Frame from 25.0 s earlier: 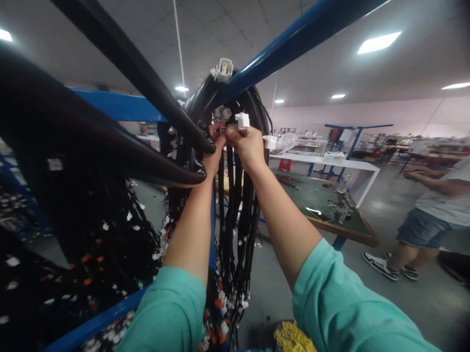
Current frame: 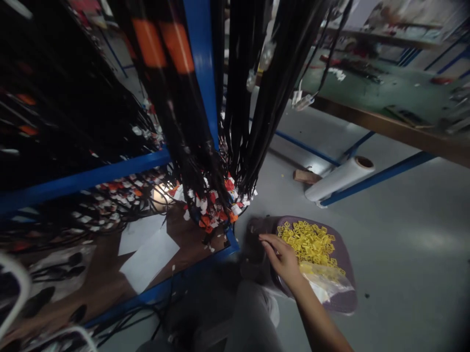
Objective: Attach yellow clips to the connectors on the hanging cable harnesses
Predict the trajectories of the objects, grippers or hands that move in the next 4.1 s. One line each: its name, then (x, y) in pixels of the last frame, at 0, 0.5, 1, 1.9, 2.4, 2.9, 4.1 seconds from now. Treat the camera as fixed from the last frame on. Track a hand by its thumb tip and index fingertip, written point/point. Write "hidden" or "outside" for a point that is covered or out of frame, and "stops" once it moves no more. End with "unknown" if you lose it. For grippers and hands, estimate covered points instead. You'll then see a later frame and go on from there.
black cable harness with orange connectors: hidden (202, 133) (287, 204) hidden hidden hidden outside
right hand: (265, 244)/(258, 241) (204, 155)/(207, 134) (288, 238)/(281, 207) outside/(188, 339) outside unknown

